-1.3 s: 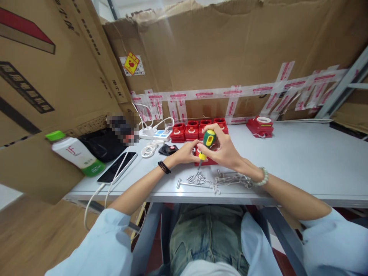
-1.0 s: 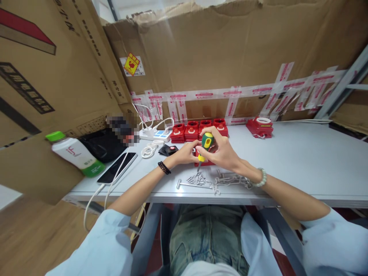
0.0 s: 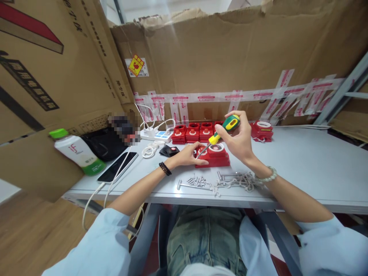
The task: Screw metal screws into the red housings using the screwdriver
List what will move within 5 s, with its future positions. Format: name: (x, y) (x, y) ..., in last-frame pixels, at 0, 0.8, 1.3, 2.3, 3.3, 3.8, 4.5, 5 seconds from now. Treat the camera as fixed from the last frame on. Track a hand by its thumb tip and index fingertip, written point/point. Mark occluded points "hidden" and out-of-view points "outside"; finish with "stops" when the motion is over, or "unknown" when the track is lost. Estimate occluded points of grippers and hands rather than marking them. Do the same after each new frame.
green and yellow screwdriver: (221, 132) (216, 127) (202, 125) stops
small metal screw: (197, 159) (196, 148) (197, 147) (198, 147) (197, 149) (197, 149) hidden hidden
right hand: (216, 126)/(226, 119) (211, 123)/(220, 116) (196, 121)/(198, 111) (196, 124)/(192, 109) (198, 120)/(197, 109) (200, 122)/(195, 108) (194, 125)/(195, 113) (196, 127)/(196, 115)

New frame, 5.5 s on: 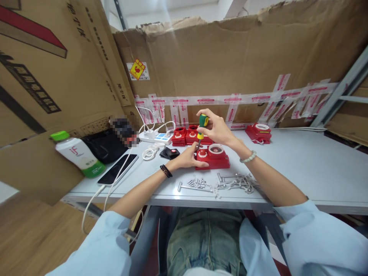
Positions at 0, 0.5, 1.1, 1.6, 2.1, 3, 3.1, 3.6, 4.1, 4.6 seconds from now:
green and yellow screwdriver: (202, 130) (206, 135) (200, 149) (207, 142) (215, 133) (216, 132) (214, 133) (207, 135) (205, 136) (198, 136)
small metal screw: hidden hidden hidden (196, 174) (199, 162) stops
right hand: (199, 129)/(197, 117) (200, 131)/(205, 124) (194, 147)/(197, 140) (200, 138)/(205, 131) (208, 128)/(216, 122) (210, 127)/(217, 122) (208, 128)/(216, 123) (200, 130)/(204, 125) (197, 132)/(202, 125) (194, 132)/(194, 119)

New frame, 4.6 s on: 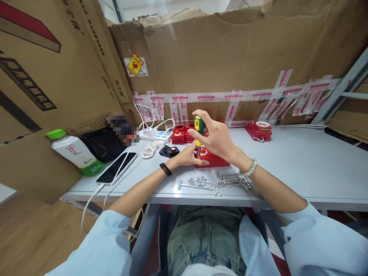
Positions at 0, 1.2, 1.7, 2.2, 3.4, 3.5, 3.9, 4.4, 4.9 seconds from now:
green and yellow screwdriver: (198, 133) (202, 133) (205, 133) (203, 133) (202, 134) (202, 132) (205, 133) (219, 124) (228, 133)
left hand: (209, 164)/(207, 147) (208, 163)/(203, 148) (208, 163)/(204, 146) (208, 163)/(206, 147) (209, 163)/(207, 145) (209, 163)/(206, 146) (209, 163)/(205, 148) (208, 164)/(205, 146) (202, 160)/(201, 146)
right hand: (194, 129)/(194, 116) (198, 131)/(195, 115) (202, 135)/(196, 117) (201, 134)/(194, 114) (197, 137)/(199, 124) (195, 133)/(202, 122) (197, 131)/(201, 122) (211, 117)/(219, 111) (221, 140)/(224, 140)

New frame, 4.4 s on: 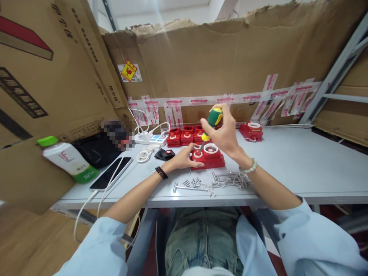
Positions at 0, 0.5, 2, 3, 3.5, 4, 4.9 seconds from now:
green and yellow screwdriver: (210, 126) (220, 135) (276, 94) (229, 151) (236, 125) (239, 130) (240, 132)
red housing with white ring: (208, 157) (201, 155) (198, 154) (203, 157) stops
T-shaped metal rod: hidden hidden (271, 74) (235, 161) stops
white string with hook: hidden hidden (226, 166) (214, 157) (211, 151) stops
left hand: (203, 165)/(200, 148) (197, 162)/(196, 148) (231, 154)/(230, 158) (217, 158)/(215, 159) (211, 152)/(212, 146) (208, 150)/(207, 136) (208, 151)/(205, 132)
right hand: (203, 120)/(210, 114) (214, 142)/(217, 141) (262, 81)/(265, 86) (230, 157)/(234, 155) (231, 109)/(233, 121) (243, 110)/(242, 124) (245, 115)/(242, 127)

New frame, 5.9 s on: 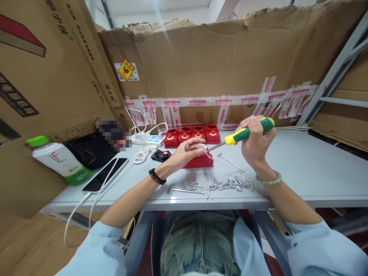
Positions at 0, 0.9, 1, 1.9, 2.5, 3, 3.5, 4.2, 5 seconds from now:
green and yellow screwdriver: (240, 135) (242, 134) (242, 134) (240, 136) (244, 126) (245, 126) (241, 127) (229, 147) (228, 147)
red housing with white ring: (199, 160) (198, 160) (198, 160) (198, 160) (195, 142) (196, 142) (196, 143) (194, 156) (193, 156)
white string with hook: (208, 153) (207, 152) (207, 152) (207, 150) (217, 147) (217, 147) (216, 150) (213, 167) (212, 166)
left hand: (204, 150)/(204, 142) (205, 152)/(205, 146) (204, 150)/(203, 145) (205, 147)/(204, 142) (198, 152)/(191, 129) (199, 153)/(191, 129) (199, 153)/(192, 131) (199, 163)/(195, 144) (204, 163)/(206, 161)
right hand: (250, 116)/(246, 129) (254, 116)/(249, 130) (253, 116)/(248, 130) (252, 120)/(246, 132) (251, 111)/(251, 121) (251, 111)/(251, 120) (245, 114)/(246, 120) (228, 145)/(236, 147) (225, 143)/(232, 148)

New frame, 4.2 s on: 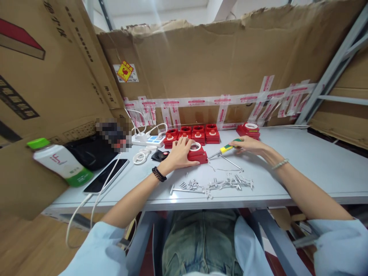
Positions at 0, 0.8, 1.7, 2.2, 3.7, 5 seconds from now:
green and yellow screwdriver: (229, 146) (228, 146) (229, 154) (224, 139) (230, 132) (238, 132)
red housing with white ring: (194, 156) (193, 156) (190, 159) (192, 157) (207, 160) (236, 142)
white string with hook: (213, 166) (212, 166) (212, 164) (212, 163) (224, 162) (242, 150)
left hand: (199, 163)/(195, 144) (204, 163)/(206, 161) (204, 163)/(205, 160) (206, 160)/(208, 157) (219, 164)/(223, 154) (194, 159)/(195, 154)
right hand: (227, 144)/(235, 146) (225, 142)/(232, 147) (232, 161)/(237, 158) (220, 145)/(220, 146) (221, 136)/(222, 137) (234, 137)/(240, 133)

